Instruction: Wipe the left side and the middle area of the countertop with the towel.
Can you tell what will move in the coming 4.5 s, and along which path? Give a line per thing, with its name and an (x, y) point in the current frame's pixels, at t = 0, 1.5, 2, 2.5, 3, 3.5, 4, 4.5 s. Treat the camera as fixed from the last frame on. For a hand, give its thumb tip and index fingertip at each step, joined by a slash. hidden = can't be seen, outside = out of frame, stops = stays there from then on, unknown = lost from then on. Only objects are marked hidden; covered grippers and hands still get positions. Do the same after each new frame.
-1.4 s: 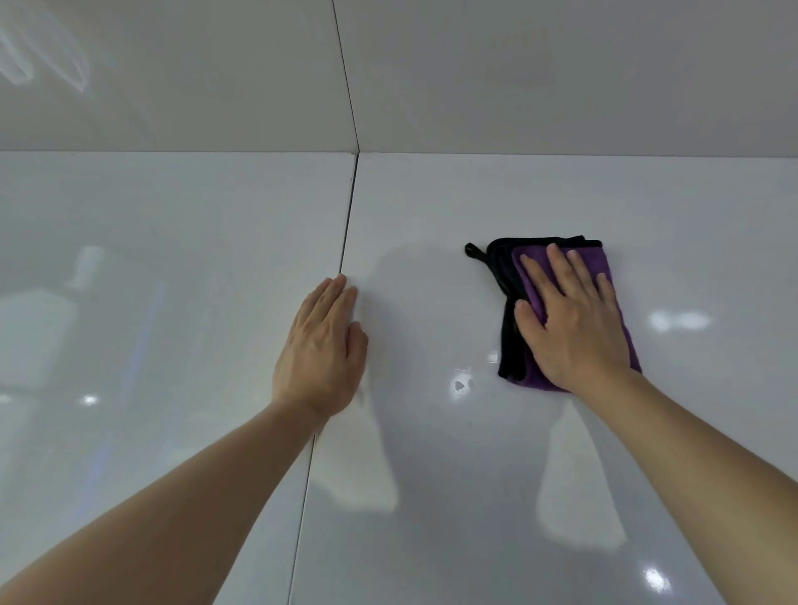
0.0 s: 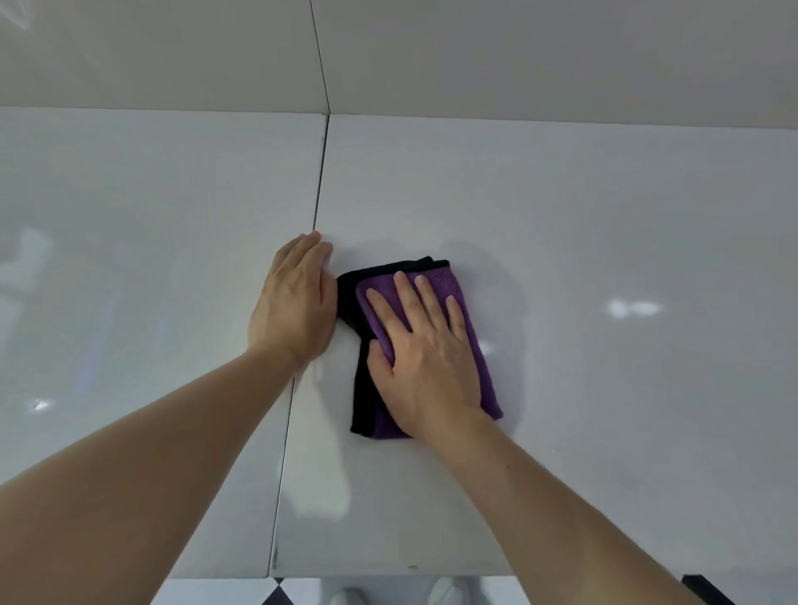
purple towel with black trim: (418, 349) (423, 450) (563, 474) (693, 446) (706, 385) (677, 268) (620, 202) (662, 181)
left hand: (316, 270)/(322, 246) (325, 376)/(339, 329) (353, 367)/(350, 335) (509, 370)/(479, 327) (559, 301)/(532, 264) (542, 205)/(521, 174) (541, 192)/(518, 165) (545, 195)/(521, 165)
right hand: (378, 340)/(379, 287) (375, 437)/(386, 372) (516, 458)/(515, 393) (665, 427)/(652, 375) (685, 360)/(677, 320) (663, 247)/(663, 213) (598, 180)/(593, 154) (626, 167)/(623, 137)

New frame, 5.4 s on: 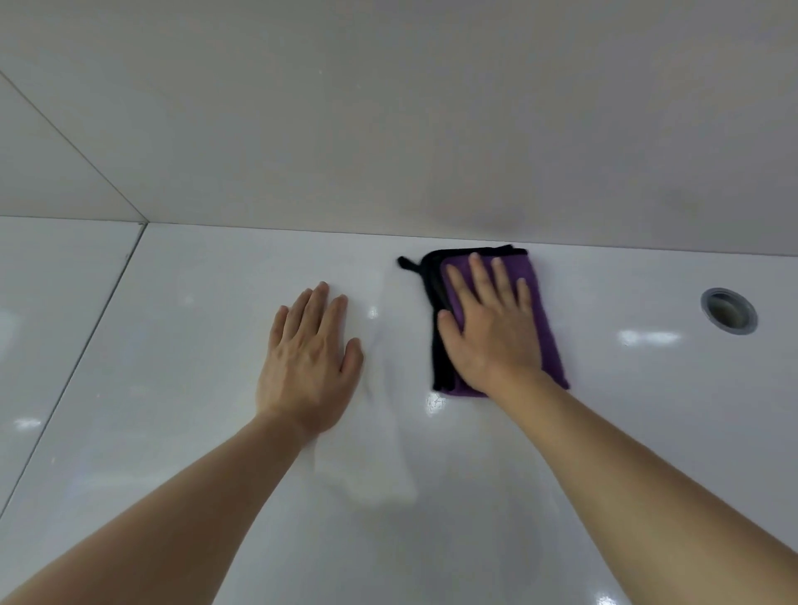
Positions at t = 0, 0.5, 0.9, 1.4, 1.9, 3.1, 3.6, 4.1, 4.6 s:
purple towel with black trim: (493, 322) (482, 329) (634, 342) (544, 388) (511, 440) (488, 593) outside outside outside
left hand: (349, 339)/(336, 297) (353, 341)/(354, 310) (355, 343)/(352, 320) (399, 412)/(386, 368) (393, 417)/(384, 368) (364, 549)/(368, 488) (376, 575)/(366, 513) (384, 571)/(378, 523) (365, 591)/(378, 528)
right hand: (445, 309)/(455, 265) (436, 319)/(445, 272) (596, 324)/(604, 283) (495, 379)/(499, 325) (466, 433)/(466, 371) (429, 588)/(435, 499) outside/(549, 537) outside/(604, 564) outside

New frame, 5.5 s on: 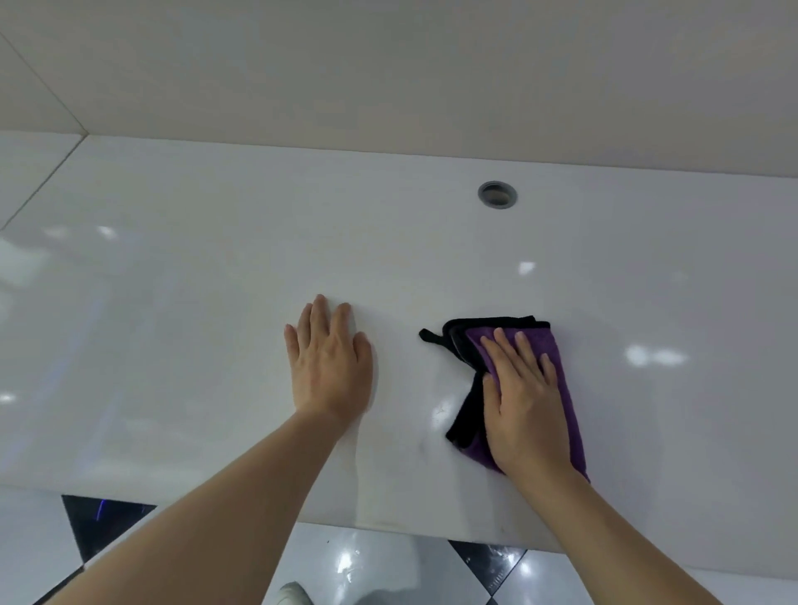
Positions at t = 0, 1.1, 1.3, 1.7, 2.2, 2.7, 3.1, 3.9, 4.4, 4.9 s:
purple towel with black trim: (516, 394) (539, 244) (537, 221) (520, 206) (587, 202) (606, 207) (525, 229) (675, 215) (580, 252) (644, 243)
left hand: (351, 333)/(338, 302) (436, 221)/(427, 196) (444, 210)/(432, 187) (447, 208)/(433, 188) (446, 209)/(433, 189) (447, 211)/(433, 189) (450, 211)/(439, 188) (504, 236)/(479, 211) stops
right hand: (493, 376)/(490, 341) (528, 225)/(531, 203) (527, 201)/(530, 182) (498, 187)/(497, 167) (553, 191)/(558, 166) (571, 196)/(579, 176) (489, 224)/(489, 196) (639, 205)/(645, 183) (544, 250)/(538, 219) (609, 238)/(604, 206)

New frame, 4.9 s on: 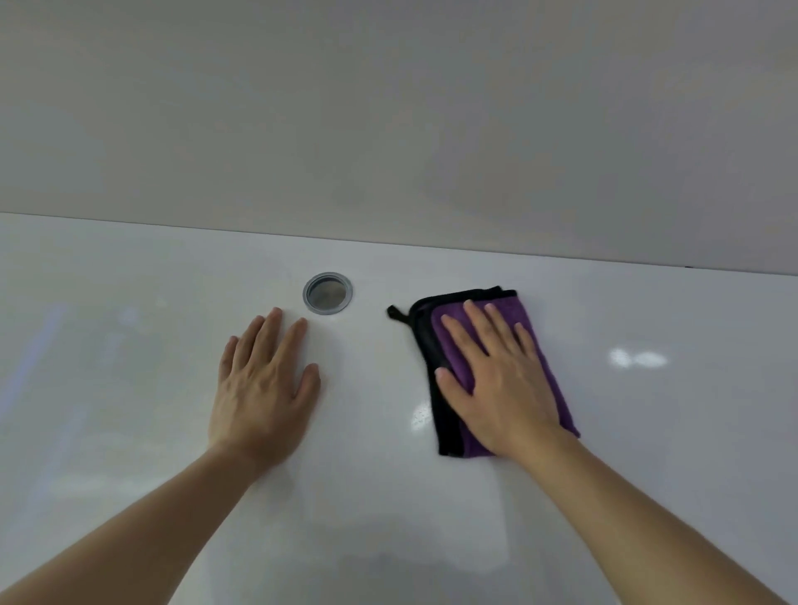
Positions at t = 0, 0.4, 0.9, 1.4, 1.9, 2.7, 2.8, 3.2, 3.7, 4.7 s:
purple towel with black trim: (490, 372) (572, 349) (414, 449) (476, 452) (559, 440) outside outside outside outside outside
left hand: (306, 366)/(295, 322) (306, 366)/(295, 323) (303, 363)/(295, 327) (297, 435)/(294, 387) (277, 516)/(271, 448) (265, 522)/(270, 456) (272, 526)/(271, 461) (273, 556)/(269, 489) (264, 600)/(268, 526) outside/(443, 572)
right hand: (443, 366)/(451, 313) (525, 337)/(538, 293) (360, 448)/(370, 384) (425, 445)/(436, 382) (509, 426)/(523, 372) outside/(342, 552) outside/(375, 556) outside/(538, 534) outside outside/(676, 604)

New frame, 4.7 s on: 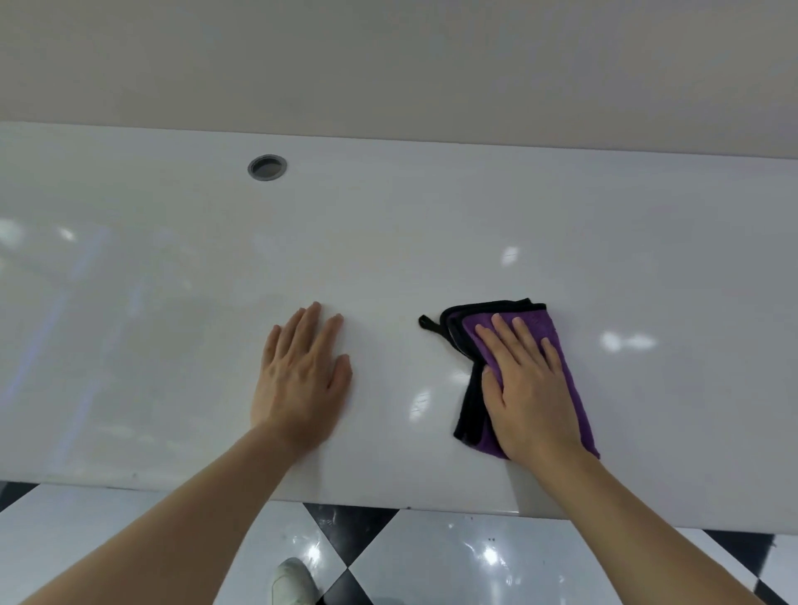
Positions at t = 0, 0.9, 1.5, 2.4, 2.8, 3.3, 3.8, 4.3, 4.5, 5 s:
purple towel with black trim: (519, 379) (536, 277) (546, 214) (572, 186) (639, 189) (538, 209) (526, 232) (646, 216) (638, 220) (524, 278)
left hand: (340, 355)/(332, 316) (400, 279)/(390, 248) (434, 210)/(421, 186) (435, 210)/(422, 187) (437, 210)/(423, 188) (431, 210)/(420, 191) (432, 211)/(420, 193) (435, 217)/(424, 209) (440, 240)/(426, 226) (434, 273)/(421, 254)
right hand: (491, 364)/(485, 323) (533, 256)/(529, 232) (533, 196)/(534, 175) (541, 174)/(545, 154) (606, 180)/(615, 159) (504, 201)/(503, 178) (493, 225)/(494, 195) (617, 203)/(620, 183) (605, 209)/(609, 183) (490, 273)/(485, 240)

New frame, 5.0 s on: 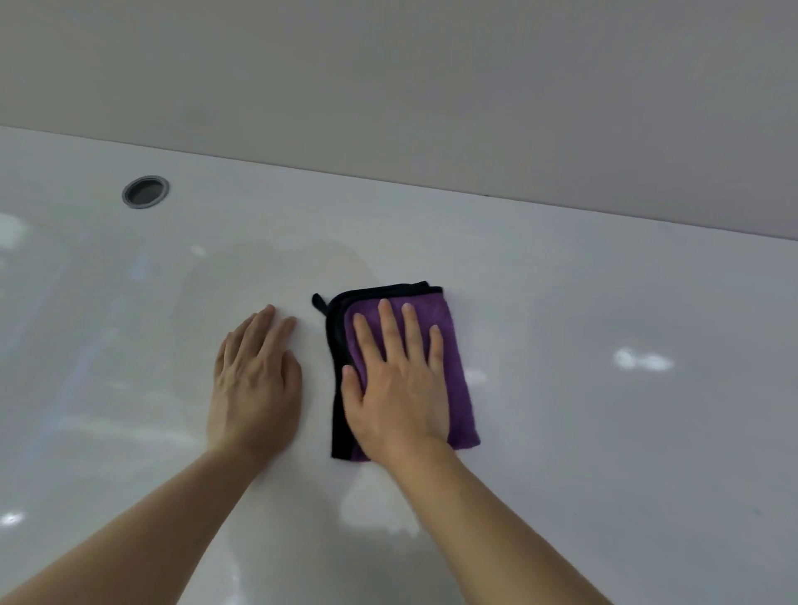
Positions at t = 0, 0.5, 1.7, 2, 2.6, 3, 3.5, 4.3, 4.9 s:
purple towel with black trim: (398, 372) (460, 395) (384, 496) (480, 504) (463, 554) (367, 587) (538, 601) (749, 546) (762, 424)
left hand: (282, 356)/(284, 324) (286, 360)/(286, 324) (273, 434)/(282, 390) (283, 439)/(282, 393) (288, 432)/(287, 391) (277, 434)/(288, 393) (334, 450)/(340, 407) (554, 383)/(539, 336) (562, 360)/(538, 318)
right hand: (348, 366)/(362, 315) (419, 384)/(430, 335) (336, 491)/(353, 424) (431, 487)/(449, 423) (411, 536)/(436, 461) (314, 569)/(343, 492) (488, 580)/(495, 504) (737, 521)/(717, 466) (763, 397)/(748, 357)

